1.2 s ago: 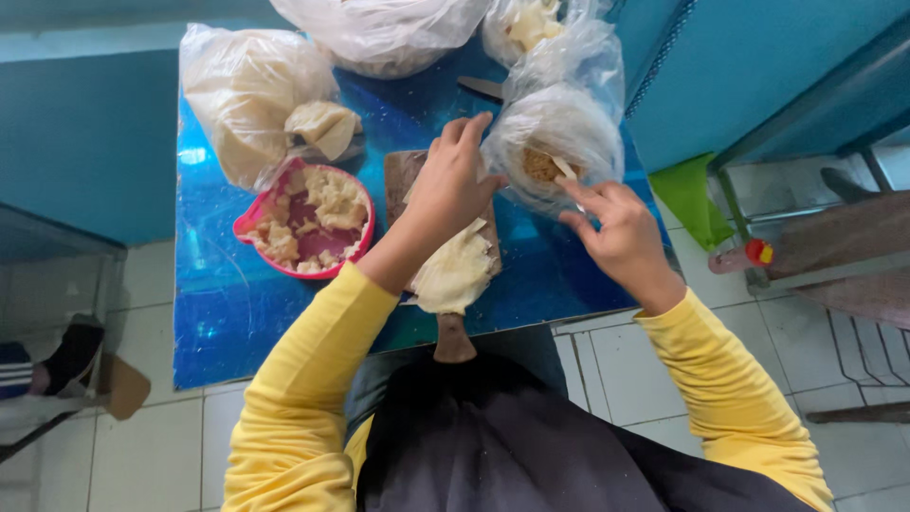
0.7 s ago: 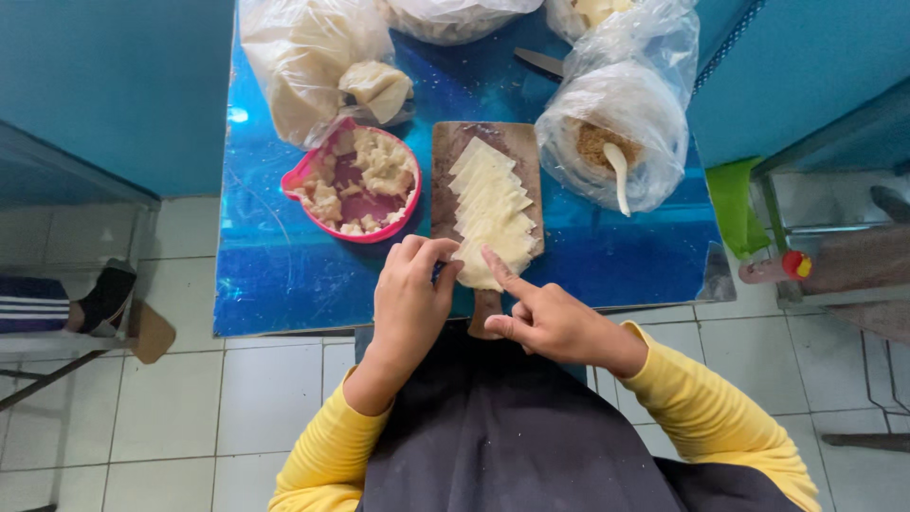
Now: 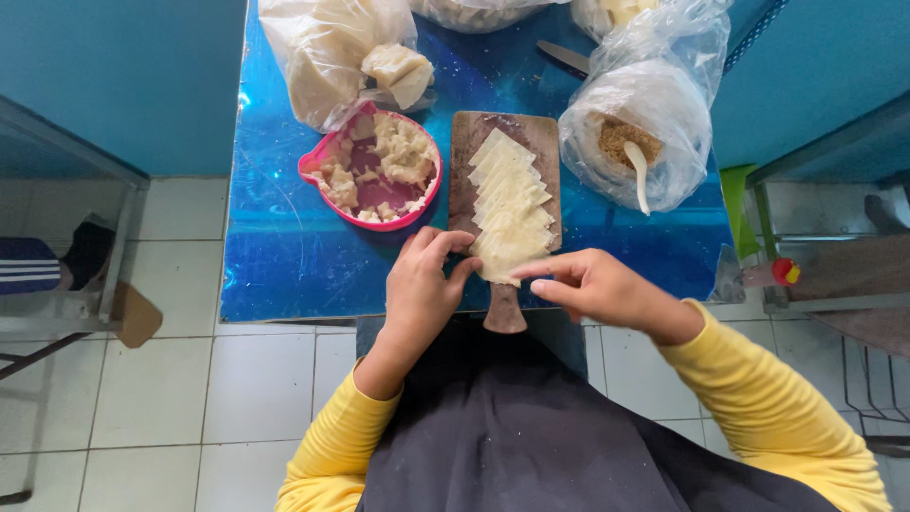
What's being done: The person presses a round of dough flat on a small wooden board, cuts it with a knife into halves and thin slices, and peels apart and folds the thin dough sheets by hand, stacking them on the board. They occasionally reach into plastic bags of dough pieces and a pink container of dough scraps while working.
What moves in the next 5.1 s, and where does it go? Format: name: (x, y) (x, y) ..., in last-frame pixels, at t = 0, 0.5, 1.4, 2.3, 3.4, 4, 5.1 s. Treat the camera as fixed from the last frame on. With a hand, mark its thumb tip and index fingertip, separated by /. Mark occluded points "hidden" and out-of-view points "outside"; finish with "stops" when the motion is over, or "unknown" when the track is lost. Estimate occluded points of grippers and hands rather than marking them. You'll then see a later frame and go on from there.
white plastic spoon: (640, 172) (640, 172) (640, 172) (673, 149) (564, 246) (535, 263) (645, 173)
left hand: (477, 261)/(467, 240) (475, 262)/(465, 241) (475, 262)/(465, 241) (471, 262)/(461, 241) (482, 269)/(465, 268) (482, 271)/(472, 268) (500, 260)/(493, 235)
right hand: (533, 289)/(505, 268) (542, 292)/(499, 260) (638, 236)/(633, 208) (679, 134)/(669, 138) (589, 241)/(567, 238) (545, 289)/(537, 270) (531, 283)/(537, 250)

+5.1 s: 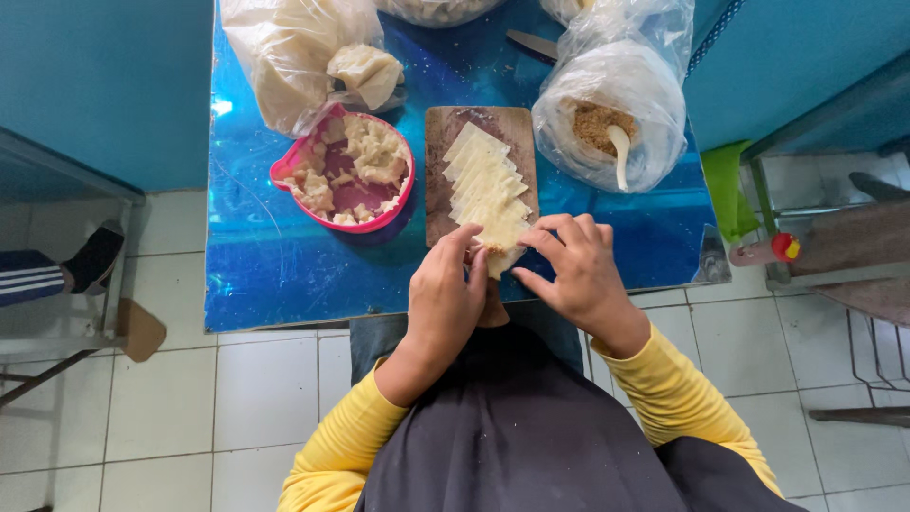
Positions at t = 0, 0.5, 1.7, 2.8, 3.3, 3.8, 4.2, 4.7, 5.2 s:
left hand: (484, 252)/(476, 228) (480, 251)/(480, 224) (484, 268)/(481, 248) (495, 288)/(486, 260) (490, 256)/(483, 250) (476, 254)/(482, 248) (482, 251)/(481, 247) (476, 244)/(477, 245) (470, 240)/(471, 232)
right hand: (518, 273)/(521, 240) (523, 257)/(509, 242) (501, 264)/(502, 237) (510, 267)/(500, 253) (504, 252)/(510, 249) (509, 249)/(504, 247) (499, 247)/(500, 244) (498, 258)/(498, 245) (496, 241)/(504, 236)

